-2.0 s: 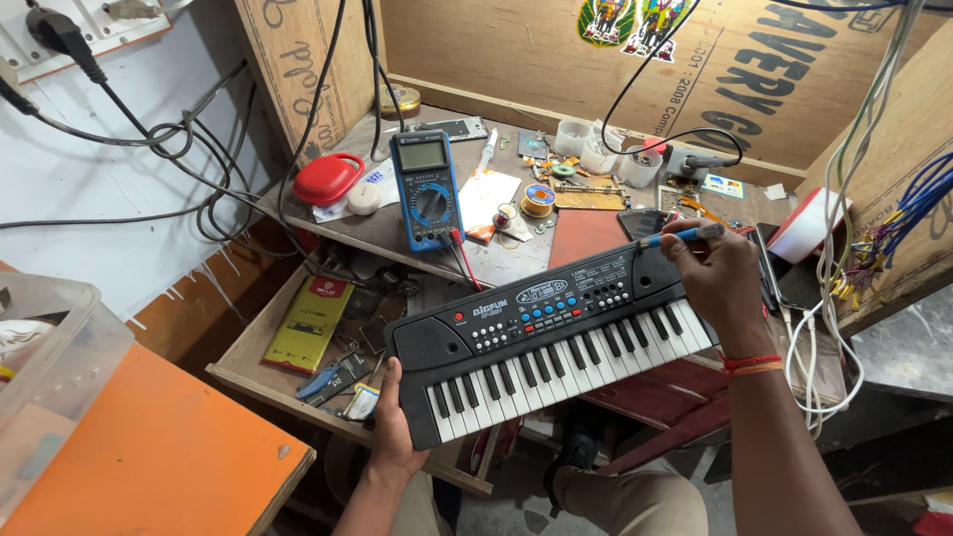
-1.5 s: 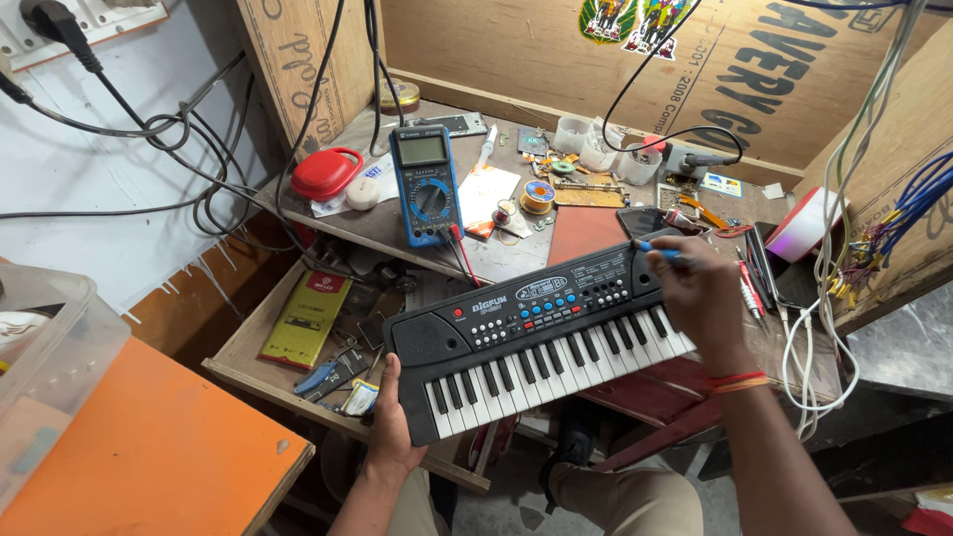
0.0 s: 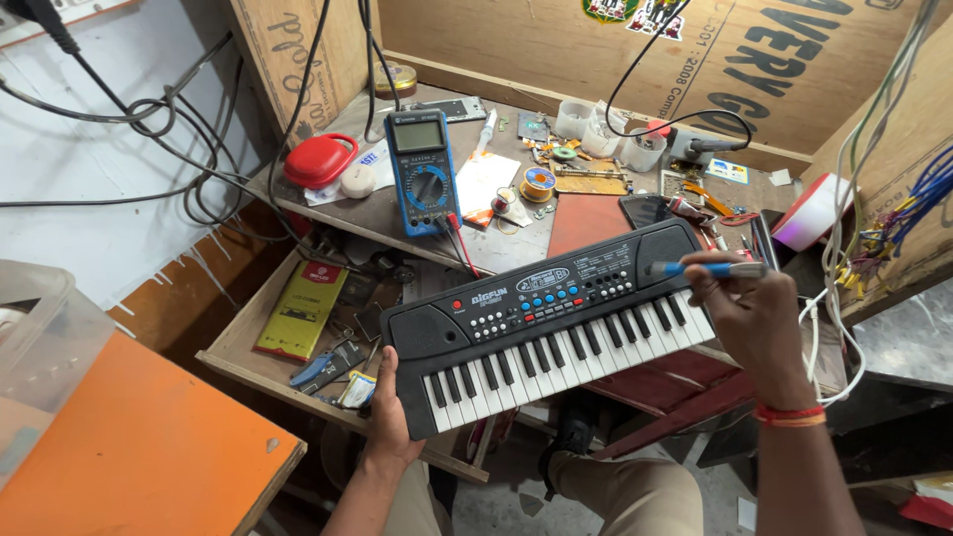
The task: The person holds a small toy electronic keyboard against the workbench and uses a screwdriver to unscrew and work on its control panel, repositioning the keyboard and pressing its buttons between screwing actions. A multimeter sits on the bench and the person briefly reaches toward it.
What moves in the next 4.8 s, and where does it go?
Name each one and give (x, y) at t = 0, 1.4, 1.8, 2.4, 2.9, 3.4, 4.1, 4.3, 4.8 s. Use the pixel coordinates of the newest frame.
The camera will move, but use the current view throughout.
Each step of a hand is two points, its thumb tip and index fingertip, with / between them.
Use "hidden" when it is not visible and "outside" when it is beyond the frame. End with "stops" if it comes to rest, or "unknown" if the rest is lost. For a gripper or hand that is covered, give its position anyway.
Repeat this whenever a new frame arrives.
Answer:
blue and white small brush: (707, 270) (726, 286) (697, 293) (652, 324) (644, 330) (653, 327) (658, 321) (595, 352) (615, 342)
right hand: (692, 270)/(687, 261) (711, 277)/(713, 264) (687, 291)/(693, 274) (644, 320)/(647, 301) (630, 335)/(624, 319) (645, 323)/(647, 305) (635, 318)/(636, 301) (586, 356)/(582, 335) (603, 337)/(602, 323)

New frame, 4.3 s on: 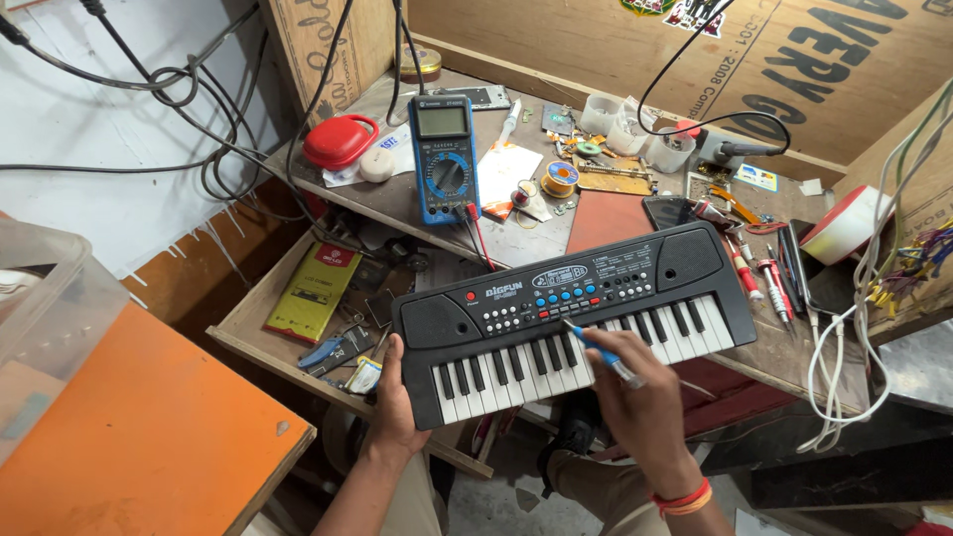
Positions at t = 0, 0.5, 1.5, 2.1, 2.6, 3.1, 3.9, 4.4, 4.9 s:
black toy electronic keyboard: (570, 320) (574, 321) (577, 319) (587, 314) (604, 308) (616, 306) (622, 307) stops
blue and white small brush: (603, 353) (624, 345) (554, 362) (502, 380) (489, 368) (501, 348) (495, 350) (497, 368) (511, 396)
left hand: (393, 338)/(440, 326) (394, 337)/(441, 327) (390, 336)/(438, 322) (387, 340)/(448, 333) (421, 332)/(463, 331) (434, 330)/(477, 327) (437, 332)/(481, 330) (440, 334)/(485, 331) (440, 331)/(486, 323)
right hand: (594, 356)/(591, 335) (612, 338)/(612, 324) (543, 358)/(543, 338) (487, 377)/(483, 354) (479, 372)/(469, 348) (494, 367)/(479, 347) (486, 365)/(476, 347) (489, 383)/(476, 362) (501, 411)/(485, 386)

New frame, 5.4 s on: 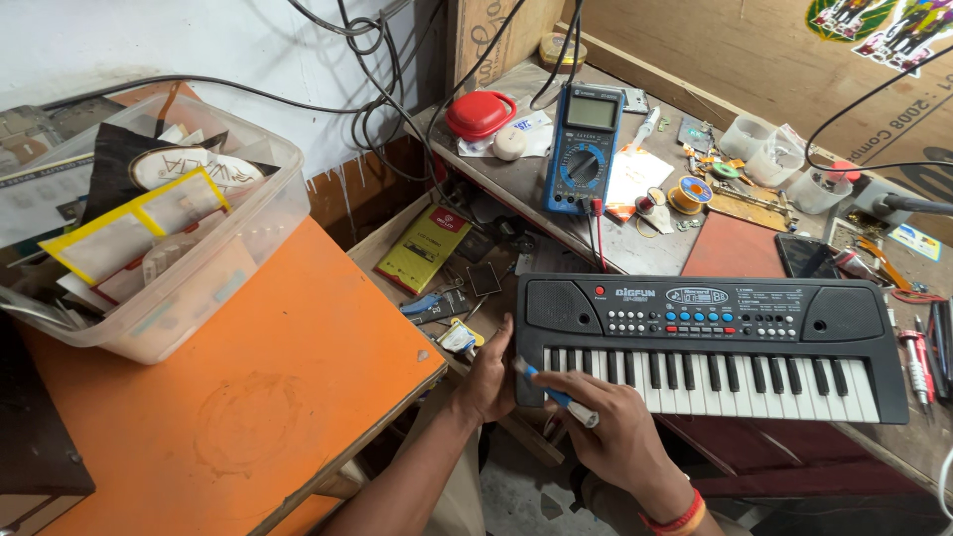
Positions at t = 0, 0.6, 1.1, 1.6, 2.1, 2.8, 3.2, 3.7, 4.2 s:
blue and white small brush: (555, 395) (565, 418) (557, 420) (573, 383) (575, 390) (569, 401) (570, 422) (564, 381) (559, 393)
right hand: (552, 409)/(538, 380) (573, 441)/(541, 398) (561, 445)/(539, 413) (569, 401)/(554, 369) (567, 397)/(554, 371) (568, 409)/(555, 385) (559, 425)/(557, 402) (565, 402)/(553, 367) (566, 417)/(544, 380)

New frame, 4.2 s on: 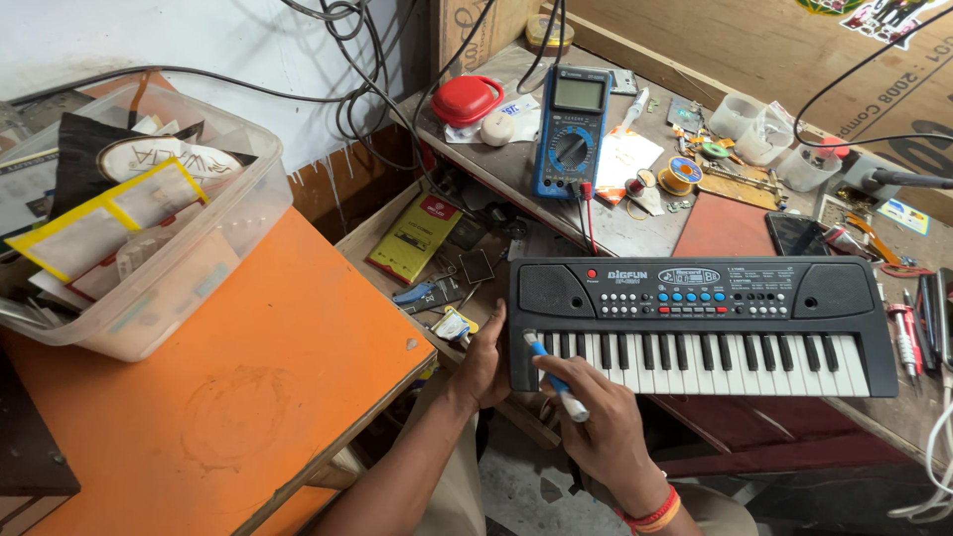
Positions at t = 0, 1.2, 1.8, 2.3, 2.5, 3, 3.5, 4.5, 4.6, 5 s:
black toy electronic keyboard: (697, 325) (683, 325) (669, 315) (678, 317) (681, 317) (688, 317) stops
blue and white small brush: (555, 378) (529, 374) (513, 362) (525, 406) (529, 380) (573, 354) (613, 366) (613, 368) (621, 372) (598, 375)
left hand: (499, 294)/(541, 314) (480, 299)/(530, 309) (465, 286)/(510, 308) (467, 300)/(518, 306) (470, 296)/(519, 306) (476, 298)/(526, 305) (480, 295)/(530, 303) stops
right hand: (563, 402)/(540, 366) (525, 389)/(511, 354) (522, 399)/(502, 346) (525, 419)/(511, 376) (539, 417)/(518, 362) (577, 369)/(564, 329) (596, 358)/(595, 337) (599, 369)/(598, 342) (604, 366)/(606, 343) (589, 376)/(582, 349)

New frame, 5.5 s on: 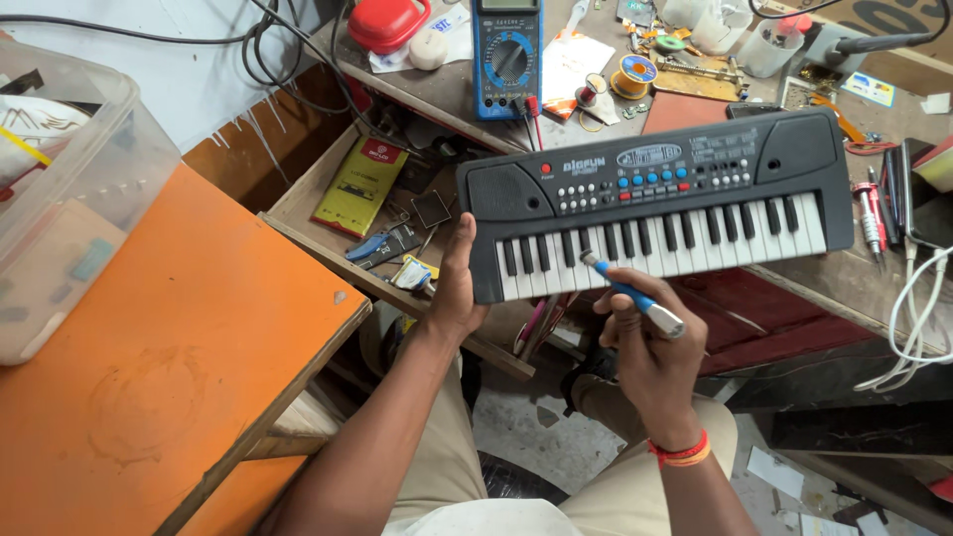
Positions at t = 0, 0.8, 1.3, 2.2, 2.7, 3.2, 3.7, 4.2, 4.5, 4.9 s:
blue and white small brush: (633, 295) (592, 210) (627, 196) (667, 200) (781, 187) (764, 183) (747, 182) (753, 160) (760, 169) (773, 173)
right hand: (617, 293)/(611, 271) (590, 214)/(587, 202) (614, 198)/(607, 191) (676, 198)/(665, 193) (763, 180)/(752, 177) (744, 177)/(742, 172) (739, 172)/(729, 175) (735, 154)/(735, 153) (761, 157)/(741, 167) (775, 164)/(756, 169)

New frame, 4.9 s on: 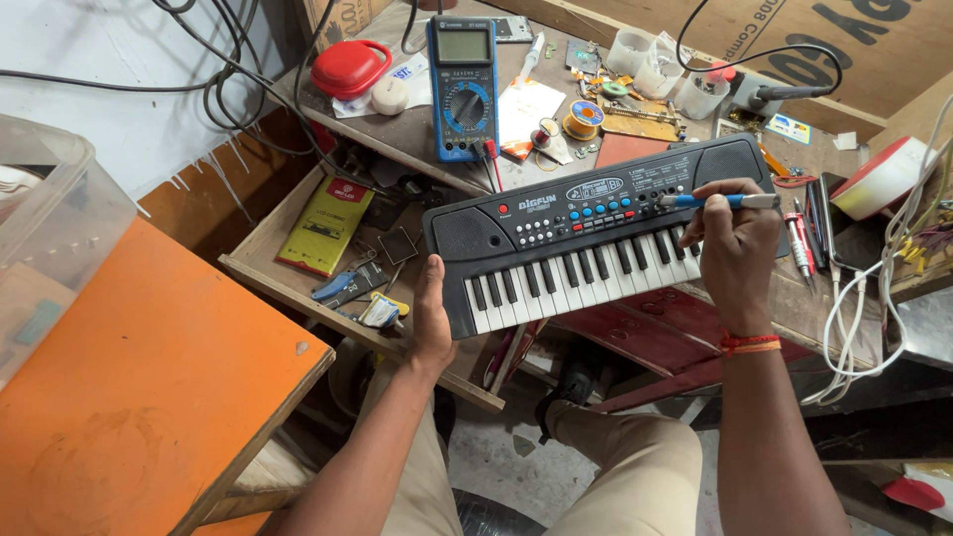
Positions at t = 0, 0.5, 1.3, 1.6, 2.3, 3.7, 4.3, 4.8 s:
blue and white small brush: (718, 201) (717, 204) (720, 200) (719, 199) (735, 211) (742, 206) (745, 216) (748, 204)
right hand: (718, 193)/(702, 197) (709, 196)/(699, 198) (709, 202)/(696, 199) (707, 199)/(695, 197) (723, 203)/(708, 206) (726, 202)/(715, 202) (734, 203)/(722, 205) (735, 190)/(721, 196)

